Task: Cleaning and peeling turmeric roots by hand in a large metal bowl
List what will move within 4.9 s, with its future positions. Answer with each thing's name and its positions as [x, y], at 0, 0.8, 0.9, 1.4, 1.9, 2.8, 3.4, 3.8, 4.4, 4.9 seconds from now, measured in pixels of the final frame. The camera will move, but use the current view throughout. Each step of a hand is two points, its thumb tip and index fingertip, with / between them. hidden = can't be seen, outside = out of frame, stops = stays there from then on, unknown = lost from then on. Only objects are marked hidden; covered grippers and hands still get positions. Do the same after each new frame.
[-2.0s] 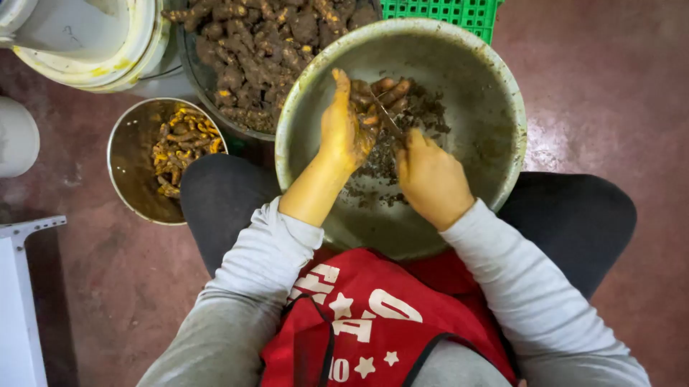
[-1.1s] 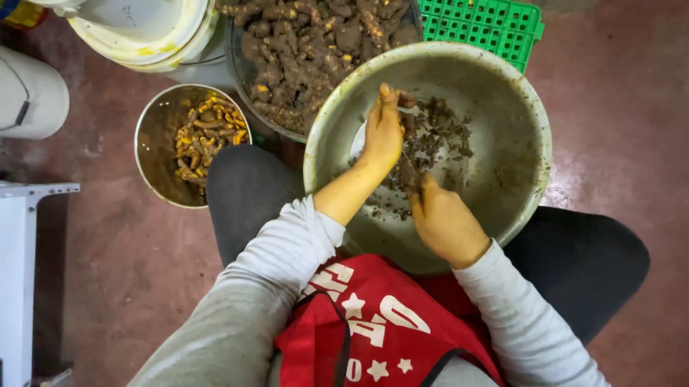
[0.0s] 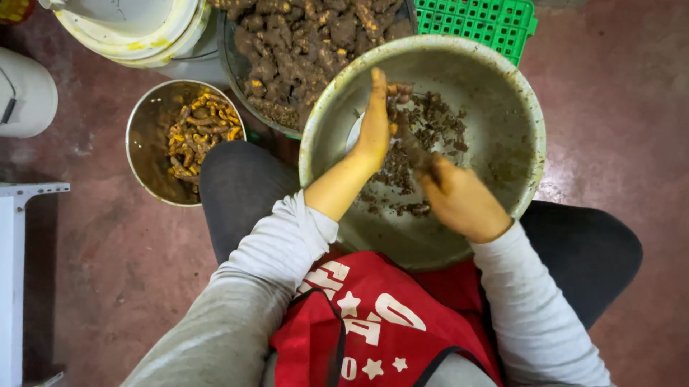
small kitchen knife: [418, 154] [436, 137] [437, 137] [417, 135] [422, 127] [411, 144] [408, 145] [419, 134] [427, 135] [444, 125]
muddy turmeric root: [393, 118] [403, 108] [404, 112] [394, 119] [395, 123] [389, 122] [396, 121] [391, 124] [401, 130] [401, 111]
left hand: [372, 75]/[411, 91] [408, 101]/[410, 112] [405, 103]/[419, 108] [391, 85]/[415, 91] [388, 81]/[414, 84] [364, 71]/[406, 99] [361, 77]/[421, 94] [365, 70]/[416, 91] [390, 72]/[426, 95] [398, 87]/[417, 90]
right hand: [419, 176]/[429, 177] [428, 161]/[444, 155] [431, 164]/[446, 155] [420, 161]/[433, 167] [424, 158]/[426, 146] [416, 166]/[427, 168] [412, 173]/[423, 171] [423, 158]/[434, 159] [396, 159]/[418, 151] [441, 138]/[445, 146]

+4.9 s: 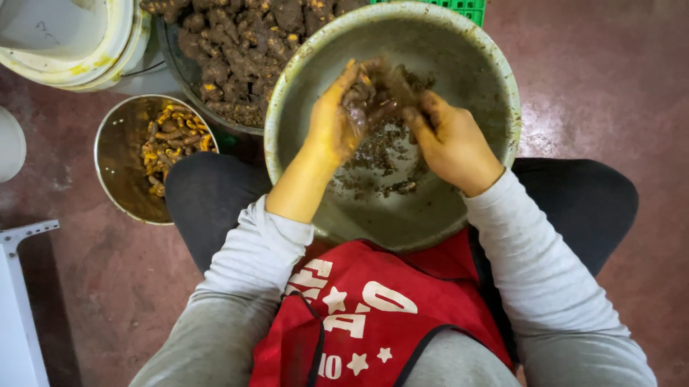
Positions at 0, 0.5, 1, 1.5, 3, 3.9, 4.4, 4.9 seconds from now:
small kitchen knife: [409, 99] [387, 124] [388, 121] [417, 93] [422, 82] [382, 110] [376, 113] [372, 116]
muddy turmeric root: [363, 91] [359, 99] [360, 99] [374, 93] [386, 103] [366, 106] [358, 112] [356, 110]
left hand: [354, 67]/[376, 65] [334, 61]/[379, 63] [337, 54]/[390, 63] [361, 67]/[381, 46] [383, 69]/[384, 85] [356, 70]/[376, 91] [358, 77]/[374, 93] [356, 78]/[358, 82]
right hand: [409, 113]/[415, 121] [398, 152]/[409, 144] [394, 142]/[407, 140] [394, 122]/[399, 110] [407, 121]/[418, 101] [383, 127]/[396, 124] [377, 129]/[389, 126] [372, 132]/[384, 134]

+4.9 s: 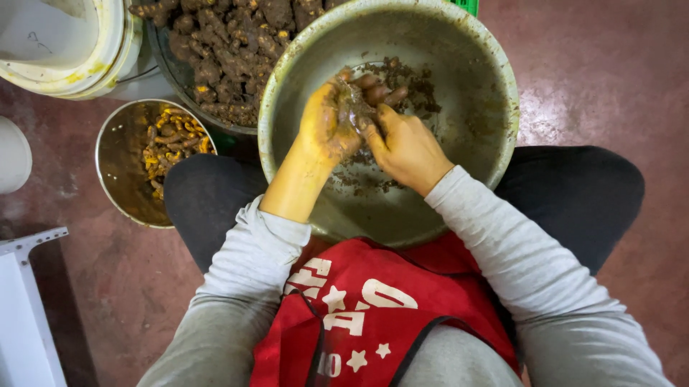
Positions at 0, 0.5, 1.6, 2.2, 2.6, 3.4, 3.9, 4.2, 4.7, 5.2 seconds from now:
small kitchen knife: [365, 111] [368, 109] [377, 102] [378, 104] [375, 106] [371, 107] [378, 101] [363, 115] [357, 127] [377, 105]
left hand: [347, 73]/[349, 76] [321, 54]/[376, 77] [341, 62]/[351, 74] [344, 65]/[357, 72] [343, 75]/[350, 71] [348, 61]/[348, 76] [332, 60]/[359, 81] [340, 70]/[356, 100] [333, 72]/[348, 102] [347, 79]/[366, 84]
right hand: [366, 127]/[379, 128] [370, 129]/[378, 125] [384, 123]/[394, 110] [385, 125]/[394, 121] [386, 127]/[398, 124] [382, 130]/[393, 123] [372, 122]/[398, 117] [354, 138]/[381, 120] [358, 142]/[378, 132] [360, 129]/[390, 111]

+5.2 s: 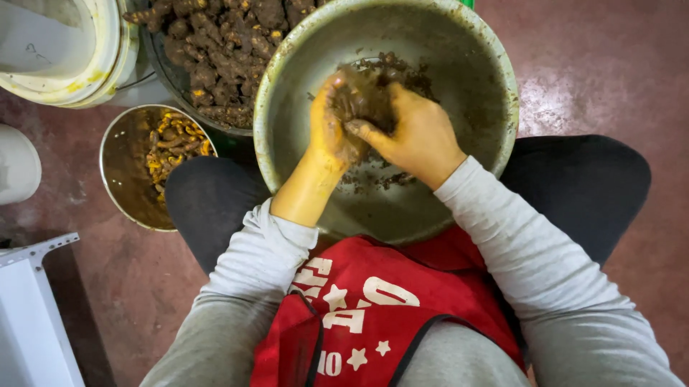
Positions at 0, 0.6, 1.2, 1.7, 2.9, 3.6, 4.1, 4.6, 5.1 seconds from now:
small kitchen knife: [371, 102] [428, 53] [402, 80] [399, 102] [362, 122] [364, 121] [379, 105] [384, 93] [363, 119]
muddy turmeric root: [350, 108] [389, 89] [371, 101] [368, 107] [361, 109] [359, 107] [361, 114] [361, 102] [356, 107]
left hand: [341, 77]/[360, 81] [379, 88]/[384, 83] [362, 75]/[382, 73] [365, 75]/[380, 88] [362, 62]/[354, 97] [357, 63]/[352, 97] [360, 66]/[358, 97] [354, 61]/[358, 92] [355, 59]/[360, 82]
right hand: [355, 127]/[386, 107] [396, 82]/[401, 65] [373, 127]/[417, 102] [367, 142]/[408, 103] [365, 138]/[391, 125] [363, 134]/[391, 127] [351, 144]/[391, 104] [388, 110]/[402, 110] [364, 132]/[391, 128]

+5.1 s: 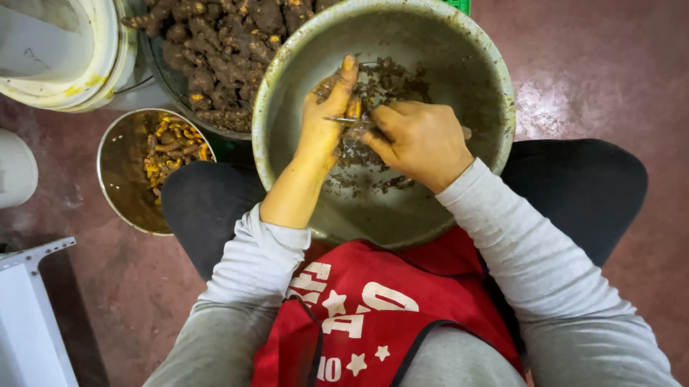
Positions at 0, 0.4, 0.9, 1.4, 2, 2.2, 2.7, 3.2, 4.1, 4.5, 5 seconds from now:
small kitchen knife: [361, 121] [368, 121] [387, 90] [399, 81] [389, 97] [391, 92] [387, 94] [389, 93] [388, 100] [390, 88] [387, 93]
muddy turmeric root: [354, 110] [361, 108] [367, 101] [371, 103] [368, 106] [372, 108] [369, 106] [372, 106] [372, 97] [374, 105] [371, 109]
left hand: [352, 62]/[358, 84] [359, 64]/[352, 99] [366, 80]/[366, 70] [371, 89]/[378, 80] [360, 90]/[367, 84] [365, 89]/[378, 89] [363, 88]/[370, 81] [363, 87]/[375, 86] [362, 83]/[373, 84] [367, 83]/[382, 79] [376, 76]/[381, 95]
right hand: [362, 134]/[389, 130] [363, 133]/[388, 127] [369, 114]/[371, 94] [379, 117]/[379, 96] [384, 116]/[407, 108] [377, 129]/[406, 99] [372, 122]/[404, 102] [371, 122]/[397, 96] [379, 124]/[401, 116] [381, 118]/[388, 91] [373, 117]/[390, 104]

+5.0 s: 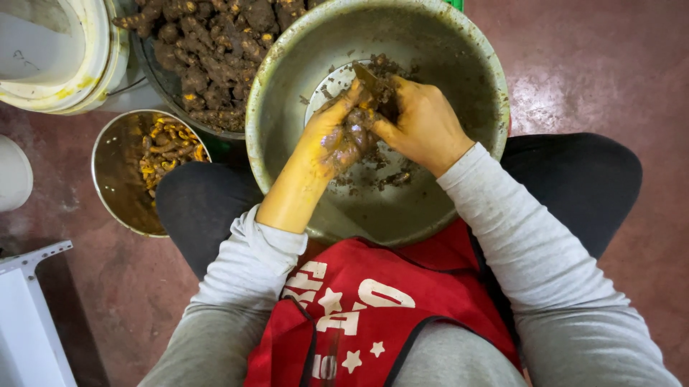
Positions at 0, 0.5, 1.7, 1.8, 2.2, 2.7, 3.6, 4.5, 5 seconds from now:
small kitchen knife: [379, 91] [376, 92] [380, 87] [380, 87] [372, 105] [374, 103] [370, 108] [372, 103] [378, 104]
left hand: [367, 74]/[373, 93] [361, 76]/[368, 83] [351, 73]/[368, 73] [351, 74]/[368, 72] [354, 74]/[367, 86] [360, 77]/[361, 78] [361, 78]/[373, 81] [366, 86]/[363, 82] [360, 100]/[377, 76]
right hand: [366, 115]/[383, 101] [365, 113]/[385, 100] [368, 111]/[382, 93] [371, 112]/[391, 90] [363, 114]/[396, 112] [369, 117]/[391, 111] [365, 124]/[392, 117] [353, 131]/[391, 117] [365, 133]/[392, 111]

